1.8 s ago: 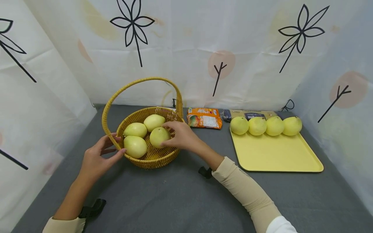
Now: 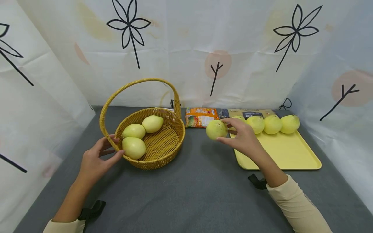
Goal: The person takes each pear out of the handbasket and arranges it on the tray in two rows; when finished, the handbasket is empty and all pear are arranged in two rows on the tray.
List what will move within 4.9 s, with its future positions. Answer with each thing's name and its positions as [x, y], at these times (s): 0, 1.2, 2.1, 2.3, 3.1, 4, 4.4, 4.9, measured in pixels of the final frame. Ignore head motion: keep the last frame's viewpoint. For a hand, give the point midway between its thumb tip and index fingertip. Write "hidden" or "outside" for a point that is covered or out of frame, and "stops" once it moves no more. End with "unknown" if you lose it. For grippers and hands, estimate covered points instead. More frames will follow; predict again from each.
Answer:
yellow-green pear: [217, 131] [242, 138] stops
yellow-green pear: [134, 148] [134, 148] [134, 148] [134, 148] [134, 148] [138, 150] [141, 149] [141, 144]
right hand: [218, 131] [244, 136] [224, 129] [208, 130] [145, 146] [138, 151] [142, 151] [141, 146]

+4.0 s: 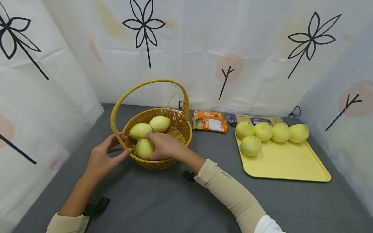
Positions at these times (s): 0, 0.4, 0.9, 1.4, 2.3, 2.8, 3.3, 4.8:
yellow-green pear: [145, 149] [148, 148] [148, 143] [150, 145] [181, 145] [205, 145] [232, 131] [271, 144]
right hand: [144, 150] [148, 150] [148, 145] [150, 146] [182, 144] [206, 144] [232, 128] [270, 141]

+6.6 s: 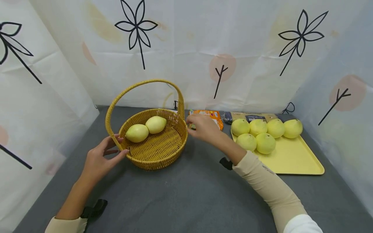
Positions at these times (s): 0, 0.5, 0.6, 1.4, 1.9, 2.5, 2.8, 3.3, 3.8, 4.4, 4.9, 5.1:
yellow-green pear: [137, 133] [135, 134] [136, 133] hidden hidden [170, 136] [175, 135] [194, 136] [219, 137] [247, 135] [273, 129] [280, 129]
right hand: [186, 127] [134, 138] [134, 136] [158, 153] [157, 145] [159, 134] [164, 131] [184, 130] [210, 130] [241, 124] [270, 117] [278, 116]

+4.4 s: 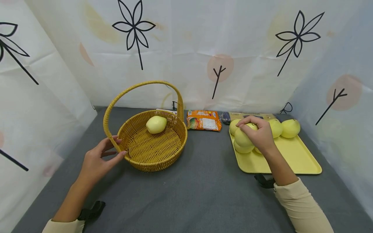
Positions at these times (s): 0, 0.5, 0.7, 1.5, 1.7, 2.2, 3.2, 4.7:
yellow-green pear: [245, 135] [271, 129] [278, 129] [284, 146] [284, 146] [285, 145] [281, 143] [281, 143]
right hand: [239, 125] [268, 117] [276, 116] [279, 132] [280, 133] [290, 140] [269, 125] [156, 131]

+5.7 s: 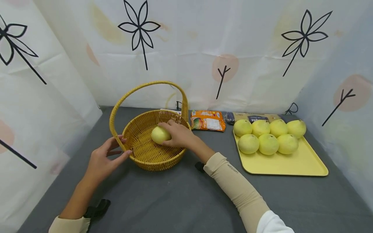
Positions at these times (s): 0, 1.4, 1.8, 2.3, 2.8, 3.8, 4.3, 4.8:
yellow-green pear: [161, 135] [165, 134] [177, 132] [198, 131] [227, 131] [304, 121] [311, 137] [308, 145]
right hand: [158, 134] [161, 131] [175, 127] [198, 125] [229, 124] [311, 116] [317, 130] [314, 139]

